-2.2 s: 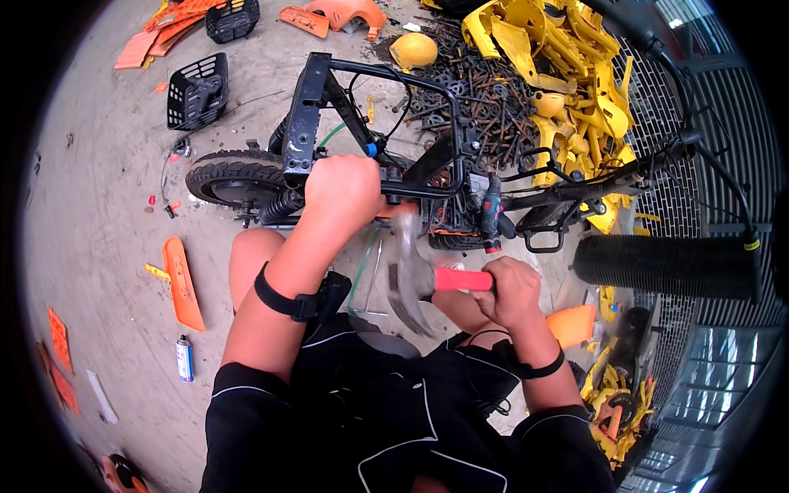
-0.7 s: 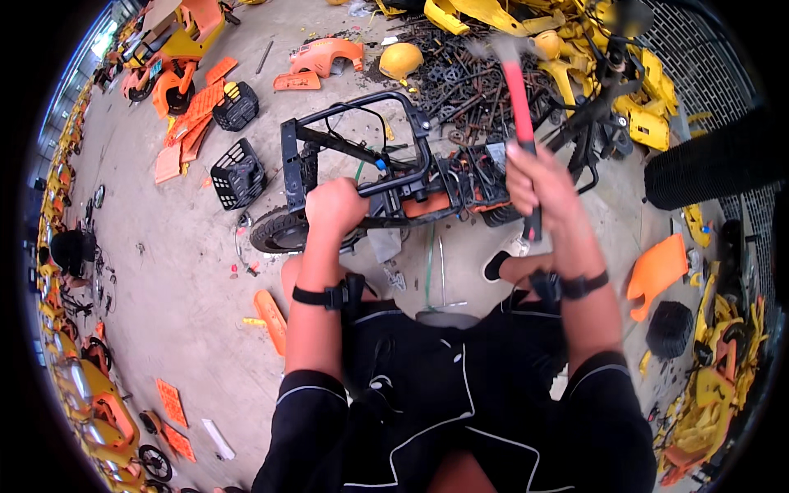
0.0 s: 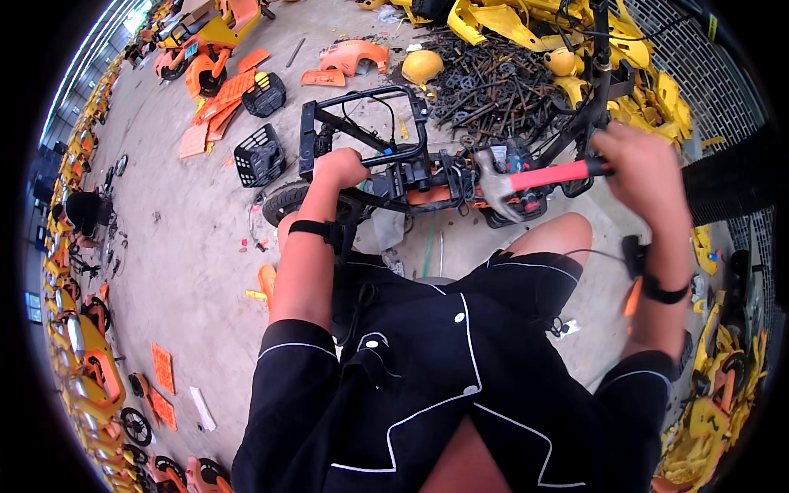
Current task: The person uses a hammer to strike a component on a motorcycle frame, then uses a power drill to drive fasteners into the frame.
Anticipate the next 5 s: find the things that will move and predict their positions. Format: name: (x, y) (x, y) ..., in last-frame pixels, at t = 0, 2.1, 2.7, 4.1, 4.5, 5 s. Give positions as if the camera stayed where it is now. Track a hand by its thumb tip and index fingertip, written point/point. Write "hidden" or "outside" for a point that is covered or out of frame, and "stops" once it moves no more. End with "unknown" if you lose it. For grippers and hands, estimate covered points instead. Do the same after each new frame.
claw hammer with red and black handle: (540, 177) (461, 157) (459, 173) (474, 139) (452, 134) (452, 131)
right hand: (609, 157)/(602, 149) (451, 176)/(450, 183) (450, 188)/(450, 192) (464, 180)/(467, 162) (448, 178)/(460, 157) (451, 179)/(464, 158)

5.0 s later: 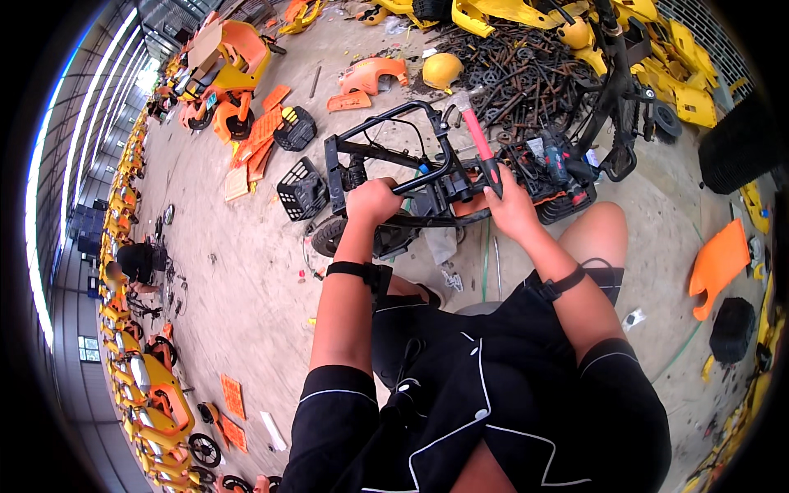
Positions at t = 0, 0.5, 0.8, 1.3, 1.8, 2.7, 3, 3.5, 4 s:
claw hammer with red and black handle: (478, 138) (472, 125) (454, 120) (425, 111) (430, 118) (421, 112) (427, 112) (409, 116) (427, 40)
right hand: (488, 189)/(497, 164) (497, 186)/(505, 149) (483, 174)/(485, 130) (469, 141)/(468, 129) (482, 152)/(484, 147) (446, 102)/(446, 89) (458, 112)/(458, 97) (433, 117)/(429, 108) outside

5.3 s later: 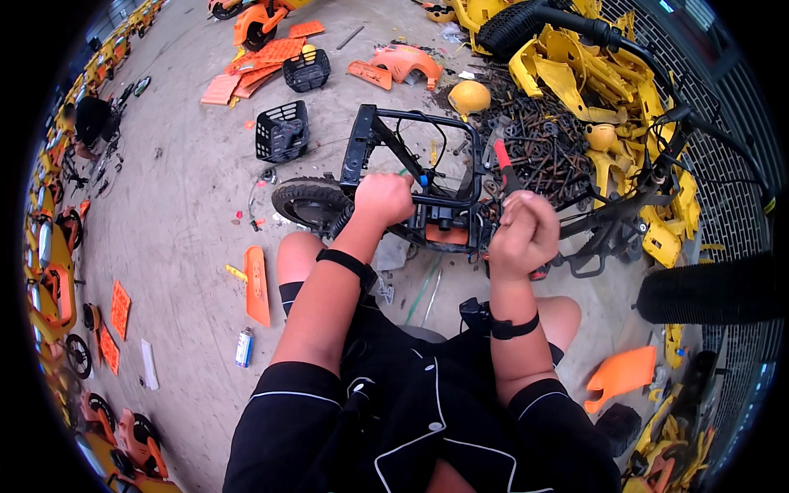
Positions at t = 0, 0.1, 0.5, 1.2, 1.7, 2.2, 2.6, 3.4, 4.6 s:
claw hammer with red and black handle: (504, 159) (506, 160) (502, 160) (536, 211) (480, 295) (472, 254) (486, 244) (471, 251) (461, 257)
right hand: (531, 202)/(526, 191) (529, 207)/(522, 198) (528, 194)/(523, 187) (611, 166)/(607, 156) (491, 256)/(501, 251) (493, 254)/(489, 243) (501, 253)/(503, 238) (503, 246)/(500, 253) (476, 298)/(475, 292)

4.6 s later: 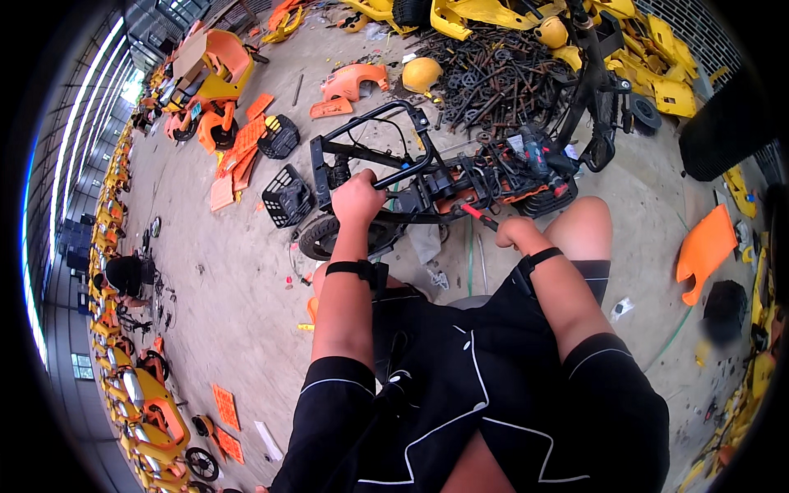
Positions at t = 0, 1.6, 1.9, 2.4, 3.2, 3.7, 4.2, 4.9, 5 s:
claw hammer with red and black handle: (475, 213) hidden (524, 223) (446, 152) (517, 214) (516, 227) (499, 176) (482, 179) (482, 179)

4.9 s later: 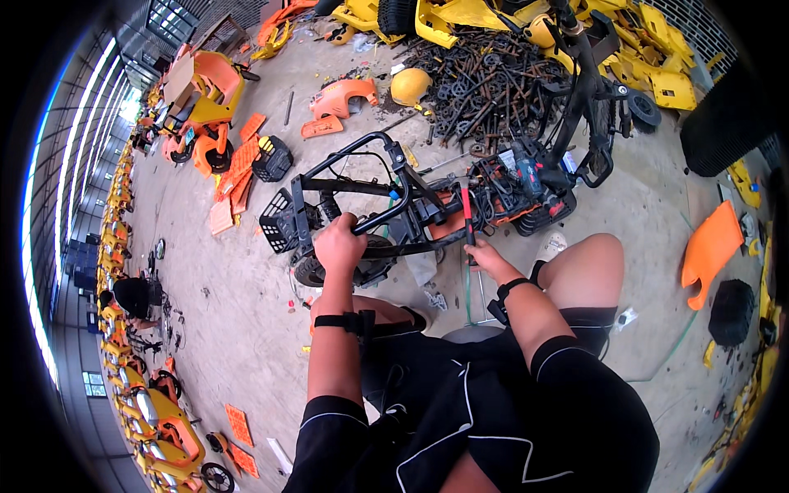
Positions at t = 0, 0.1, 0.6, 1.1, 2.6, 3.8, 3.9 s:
blue and black cordless drill: (533, 169) (533, 169) (538, 164) (527, 164) (481, 153) (469, 158) (470, 160)
right hand: (465, 245)/(466, 245) (471, 241)/(472, 244) (555, 163)/(558, 156) (544, 181)/(540, 164) (467, 178)/(450, 163) (469, 178)/(444, 171) (467, 180)/(443, 173)

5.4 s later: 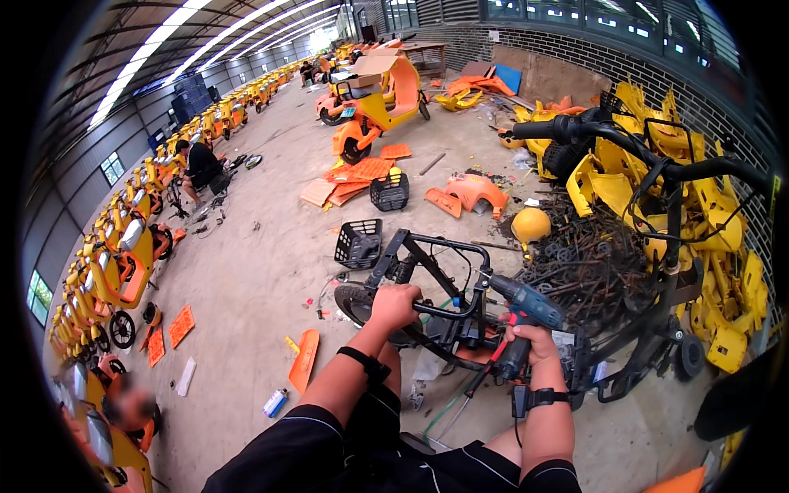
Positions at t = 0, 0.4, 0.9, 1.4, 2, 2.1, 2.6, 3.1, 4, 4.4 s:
blue and black cordless drill: (528, 314) (536, 319) (532, 324) (525, 327) (522, 326) (521, 326) (524, 326) (538, 328) (536, 330) (519, 337)
right hand: (517, 332)/(508, 307) (525, 337)/(517, 312) (520, 340)/(513, 316) (519, 344)/(506, 322) (516, 341)/(503, 322) (515, 340)/(503, 321) (516, 341)/(501, 329) (528, 345)/(514, 326) (522, 345)/(513, 326) (504, 353)/(507, 335)

